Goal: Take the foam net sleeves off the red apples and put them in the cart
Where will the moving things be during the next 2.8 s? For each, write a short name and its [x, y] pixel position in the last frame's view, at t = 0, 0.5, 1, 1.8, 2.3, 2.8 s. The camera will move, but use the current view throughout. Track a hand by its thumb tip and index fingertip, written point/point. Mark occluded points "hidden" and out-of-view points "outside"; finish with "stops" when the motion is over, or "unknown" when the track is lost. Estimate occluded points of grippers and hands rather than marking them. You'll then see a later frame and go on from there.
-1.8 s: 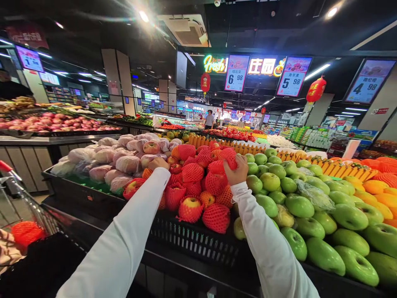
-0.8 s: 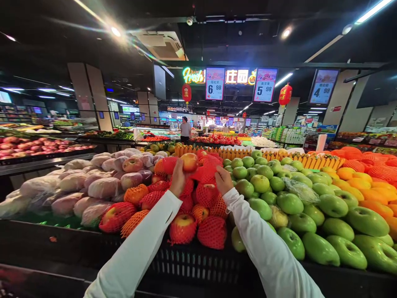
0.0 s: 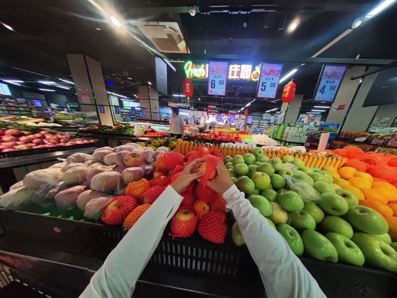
red-yellow apple: [206, 169] [201, 165] [202, 165] [215, 165] [208, 167] [205, 170]
red foam net sleeve: [210, 168] [204, 164] [201, 165] [213, 164] [207, 166] [205, 170]
left hand: [205, 171]/[207, 162] [196, 162]/[197, 158] [196, 165]/[198, 160] [208, 173]/[205, 169] [205, 171]/[203, 158] [209, 180]/[206, 162]
right hand: [203, 180]/[207, 168] [201, 173]/[205, 162] [199, 178]/[208, 153] [203, 173]/[218, 155] [199, 180]/[212, 153] [200, 182]/[213, 151]

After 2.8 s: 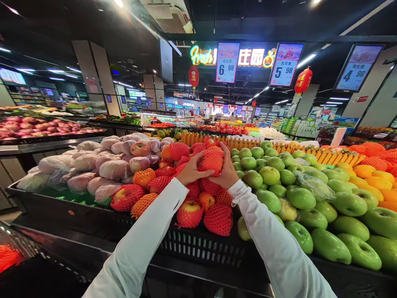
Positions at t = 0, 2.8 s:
left hand: [216, 172]/[213, 154] [178, 159]/[184, 146]
right hand: [206, 174]/[221, 142] [214, 159]/[219, 147]

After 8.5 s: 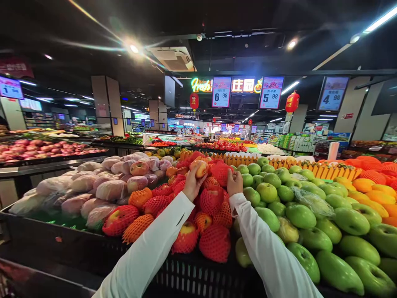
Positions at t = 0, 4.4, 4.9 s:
red-yellow apple: [199, 169] [214, 176] [214, 172]
left hand: [200, 164]/[199, 164] [217, 173]/[214, 168] [212, 170]/[213, 164]

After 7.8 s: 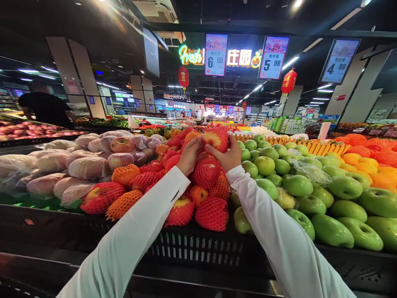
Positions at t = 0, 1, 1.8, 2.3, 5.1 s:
red-yellow apple: [213, 140] [210, 144] [215, 145] [197, 135] hidden
red foam net sleeve: [216, 139] [211, 143] [215, 145] [198, 136] outside
left hand: [204, 138]/[205, 140] [198, 135]/[197, 144] [218, 159]/[212, 132] [207, 143]/[186, 126] unknown
right hand: [205, 146]/[219, 137] [203, 149]/[221, 130] [211, 141]/[222, 135] [219, 138]/[216, 136] [211, 142]/[209, 149]

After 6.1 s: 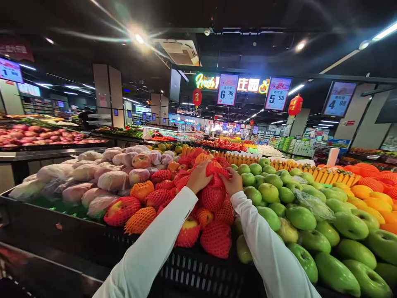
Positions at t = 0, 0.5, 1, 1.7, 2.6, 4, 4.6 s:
red foam net sleeve: [219, 172] [237, 166] [229, 171] [226, 167] [220, 172] [232, 170] [232, 174]
left hand: [210, 172]/[212, 162] [203, 166]/[203, 157] [223, 183]/[219, 180] [215, 169]/[215, 170] [213, 173]/[215, 172] [215, 177]/[219, 181] [179, 170]/[177, 169]
right hand: [219, 173]/[221, 169] [240, 167]/[244, 171] [225, 172]/[233, 166] [230, 170]/[233, 173] [221, 172]/[225, 174] [229, 172]/[224, 170] [231, 175]/[231, 173]

